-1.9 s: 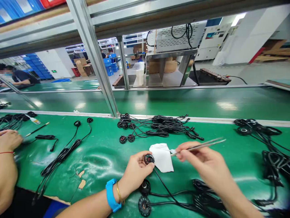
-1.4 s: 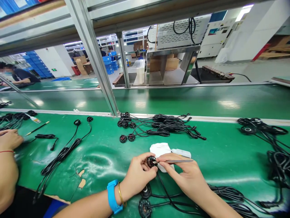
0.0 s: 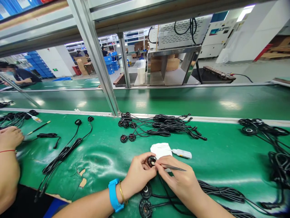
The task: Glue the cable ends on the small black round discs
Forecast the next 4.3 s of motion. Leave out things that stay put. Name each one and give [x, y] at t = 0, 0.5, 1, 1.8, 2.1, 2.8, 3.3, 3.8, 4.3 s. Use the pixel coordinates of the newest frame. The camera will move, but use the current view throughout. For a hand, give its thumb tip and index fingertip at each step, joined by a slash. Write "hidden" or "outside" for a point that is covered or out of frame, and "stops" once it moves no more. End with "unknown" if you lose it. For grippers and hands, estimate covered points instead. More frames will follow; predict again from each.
metal tweezers: [170, 167] [198, 138] [210, 148] stops
black round disc with cable: [152, 161] [153, 160] [151, 156] [155, 159] [157, 159] [148, 170] [143, 167] stops
black round disc with cable: [124, 139] [124, 139] [124, 139] [124, 139] [124, 139] [124, 138] [123, 138] [120, 133] [122, 136]
left hand: [159, 169]/[160, 159] [159, 168]/[158, 156] [158, 160]/[154, 151] [158, 161]/[155, 156] [158, 166]/[160, 156] [133, 143]/[135, 135] [124, 139]/[125, 135] [122, 136]/[123, 129] [132, 136]/[127, 134]
right hand: [160, 164]/[156, 167] [188, 141]/[189, 144] [160, 170]/[160, 167] [164, 163]/[164, 171] [166, 168]/[165, 172] [158, 172]/[155, 173] [173, 129]/[170, 129] [176, 119]/[170, 114] [160, 123]/[155, 119]

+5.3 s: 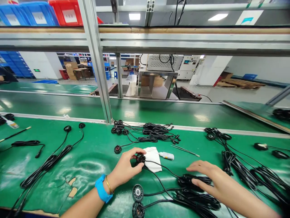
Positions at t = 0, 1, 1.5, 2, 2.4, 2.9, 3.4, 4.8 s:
black round disc with cable: [140, 159] [143, 158] [144, 158] [143, 157] [146, 157] [145, 158] [147, 162] [143, 158]
left hand: [142, 164]/[146, 154] [143, 153]/[147, 152] [143, 154]/[147, 153] [141, 152]/[145, 151] [141, 152]/[145, 150] [142, 153]/[147, 152] [147, 159]/[150, 158] [145, 159]/[147, 154]
right hand: [191, 176]/[187, 169] [153, 166]/[144, 157] [150, 164]/[145, 159] [150, 164]/[145, 159] [156, 160]/[153, 165] [155, 161]/[156, 169] [155, 166]/[156, 173] [151, 164]/[147, 165]

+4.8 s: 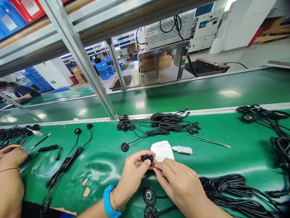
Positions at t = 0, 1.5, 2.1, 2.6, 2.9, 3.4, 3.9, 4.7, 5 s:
small white glue bottle: [183, 150] [183, 150] [183, 150] [183, 150] [183, 150] [184, 148] [188, 134] [191, 143] [188, 151]
left hand: [152, 160]/[154, 154] [155, 165]/[155, 150] [156, 167]/[150, 157] [155, 170]/[152, 158] [156, 168]/[153, 155] [157, 168]/[153, 156] [157, 168]/[155, 158] [155, 163]/[150, 155] [155, 163]/[150, 154]
right hand: [159, 167]/[155, 167] [162, 165]/[160, 168] [160, 167]/[157, 171] [158, 168]/[160, 173] [159, 167]/[161, 168] [183, 151]/[180, 148] [185, 133]/[182, 136] [186, 140]/[184, 141] [181, 150]/[181, 149]

